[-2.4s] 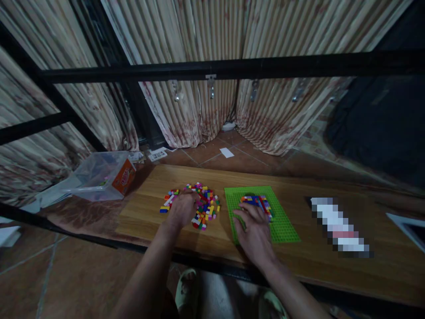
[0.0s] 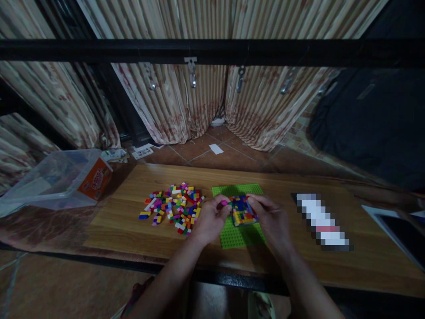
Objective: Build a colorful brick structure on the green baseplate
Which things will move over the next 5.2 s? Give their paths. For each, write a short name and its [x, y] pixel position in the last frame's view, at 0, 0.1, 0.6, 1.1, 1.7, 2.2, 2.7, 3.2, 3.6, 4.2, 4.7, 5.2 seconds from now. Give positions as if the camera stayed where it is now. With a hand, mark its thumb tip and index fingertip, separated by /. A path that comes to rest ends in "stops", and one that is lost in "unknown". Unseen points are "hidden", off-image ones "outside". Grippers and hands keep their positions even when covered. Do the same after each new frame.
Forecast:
pink brick: [224, 203] [221, 202] [222, 199] [222, 198] [225, 197] [225, 195] [229, 196] [234, 196] [237, 198] stops
left hand: [231, 207]/[232, 209] [228, 205]/[229, 206] [227, 200]/[231, 199] [228, 200]/[231, 197] [231, 198]/[235, 196] [227, 196]/[229, 193] [229, 197]/[232, 193] [232, 198]/[237, 196] [233, 195]/[237, 196] [233, 195]/[238, 197] [227, 196]/[228, 192] [218, 200]/[225, 196]
right hand: [249, 199]/[246, 197] [251, 196]/[248, 195] [240, 195]/[236, 194] [240, 195]/[235, 196] [235, 196]/[232, 193] [242, 191]/[239, 193] [245, 189]/[242, 189] [243, 192]/[240, 193] [244, 194]/[239, 196] [242, 195]/[237, 196] [253, 189]/[245, 188] [261, 196]/[251, 199]

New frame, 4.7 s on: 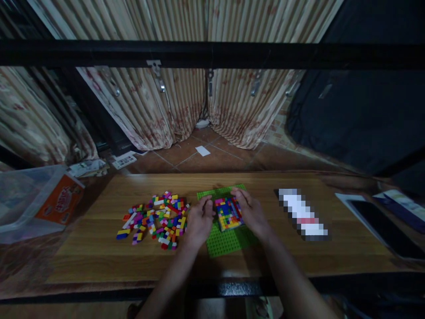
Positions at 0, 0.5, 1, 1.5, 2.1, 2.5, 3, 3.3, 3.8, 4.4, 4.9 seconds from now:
long red brick: hidden hidden hidden hidden [211, 208] [225, 213] [228, 209] [236, 201] [242, 200] [235, 207] [234, 208]
left hand: [212, 202]/[213, 197] [204, 207]/[210, 202] [169, 213]/[175, 205] [171, 211]/[174, 212] [207, 212]/[211, 211] [225, 216]/[231, 213] [229, 211]/[231, 208] [225, 207]/[225, 200] [215, 206]/[218, 199] [220, 211]/[222, 200] [224, 213]/[221, 197]
right hand: [237, 192]/[230, 191] [245, 199]/[237, 201] [247, 196]/[241, 196] [251, 194]/[246, 195] [231, 208]/[224, 200] [235, 214]/[226, 213] [236, 214]/[227, 213] [244, 206]/[239, 203] [248, 205]/[243, 201] [232, 213]/[231, 204] [238, 205]/[233, 198]

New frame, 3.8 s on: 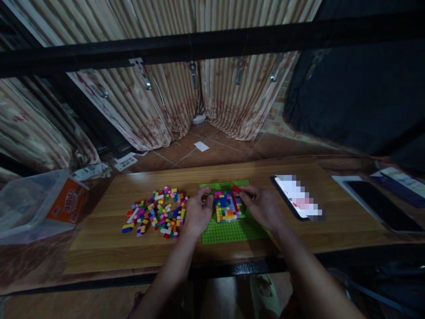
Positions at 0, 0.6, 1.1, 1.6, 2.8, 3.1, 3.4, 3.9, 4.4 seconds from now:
long red brick: [236, 189] [230, 196] [228, 197] hidden [229, 199] stops
handful of small bricks: hidden hidden hidden hidden hidden hidden [184, 190] [207, 193] [209, 202]
left hand: [211, 196]/[213, 190] [216, 201]/[218, 191] [220, 203]/[216, 188] [232, 206]/[222, 189] [179, 200]/[183, 190] [179, 199]/[182, 192] [187, 191]/[190, 185] [203, 194]/[210, 186] [213, 197]/[213, 194]
right hand: [242, 193]/[237, 190] [227, 201]/[226, 194] [232, 193]/[228, 188] [230, 195]/[226, 193] [233, 195]/[231, 191] [233, 193]/[232, 189] [233, 190]/[229, 186] [217, 200]/[213, 190] [220, 202]/[217, 200]

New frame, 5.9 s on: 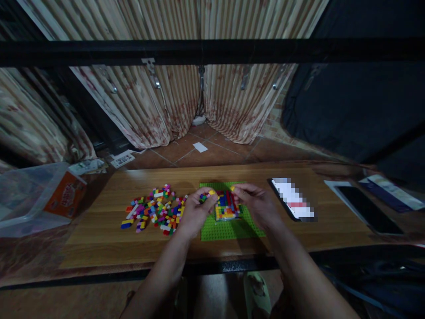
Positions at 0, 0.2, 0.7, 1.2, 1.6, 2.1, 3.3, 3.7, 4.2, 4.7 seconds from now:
handful of small bricks: [207, 196] [195, 191] [198, 193] [198, 193] [201, 194] [207, 195] [205, 197] stops
long yellow brick: [212, 192] [199, 188] [201, 190] [202, 190] [205, 191] [216, 192] [231, 192] stops
left hand: [220, 195]/[217, 198] [209, 189]/[203, 193] [211, 191]/[206, 195] [210, 191]/[206, 196] [212, 193]/[208, 195] [219, 194]/[215, 192] stops
right hand: [234, 190]/[233, 189] [242, 186]/[239, 186] [235, 190]/[230, 191] [232, 190]/[227, 192] [231, 190]/[226, 194] [238, 187]/[231, 185] [237, 195]/[232, 193] [236, 193]/[235, 189] [232, 189]/[229, 191] [230, 190]/[228, 192]

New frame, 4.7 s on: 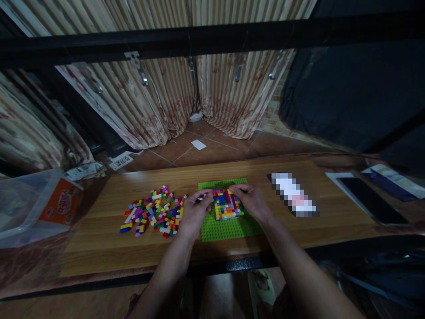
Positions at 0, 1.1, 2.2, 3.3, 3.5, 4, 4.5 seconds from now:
handful of small bricks: [201, 198] [212, 199] [204, 199] [205, 201] [207, 200] [214, 201] [204, 199]
left hand: [216, 194]/[214, 193] [225, 202]/[221, 192] [216, 196]/[214, 195] [218, 197]/[215, 198] [220, 198]/[218, 198] [227, 200]/[226, 200] [218, 196]/[216, 196]
right hand: [230, 189]/[228, 191] [222, 197]/[219, 194] [235, 186]/[234, 187] [233, 188]/[231, 190] [235, 184]/[233, 186] [224, 194]/[223, 198] [239, 185]/[237, 186]

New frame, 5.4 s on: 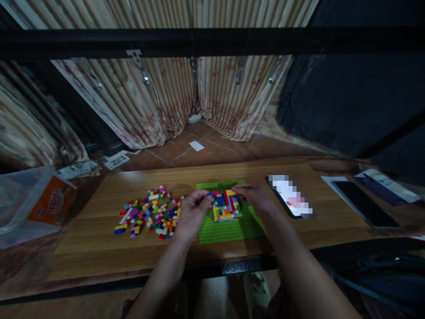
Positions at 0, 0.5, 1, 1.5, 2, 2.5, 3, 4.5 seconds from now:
handful of small bricks: [201, 199] [205, 201] [210, 201] [202, 199] [199, 199] [200, 200] [206, 199] hidden
small blue brick: hidden hidden [220, 194] [243, 182] [228, 193] hidden hidden hidden
left hand: [214, 196]/[212, 196] [219, 199]/[218, 197] [224, 199]/[220, 199] [215, 195]/[212, 196] [213, 195]/[209, 195] [214, 195]/[210, 196] [217, 197]/[214, 197] [215, 193]/[216, 193]
right hand: [233, 187]/[232, 189] [233, 186]/[233, 187] [222, 193]/[219, 200] [243, 183]/[238, 187] [231, 196]/[228, 197] [230, 192]/[230, 187] [228, 193]/[227, 189] [232, 196]/[228, 197]

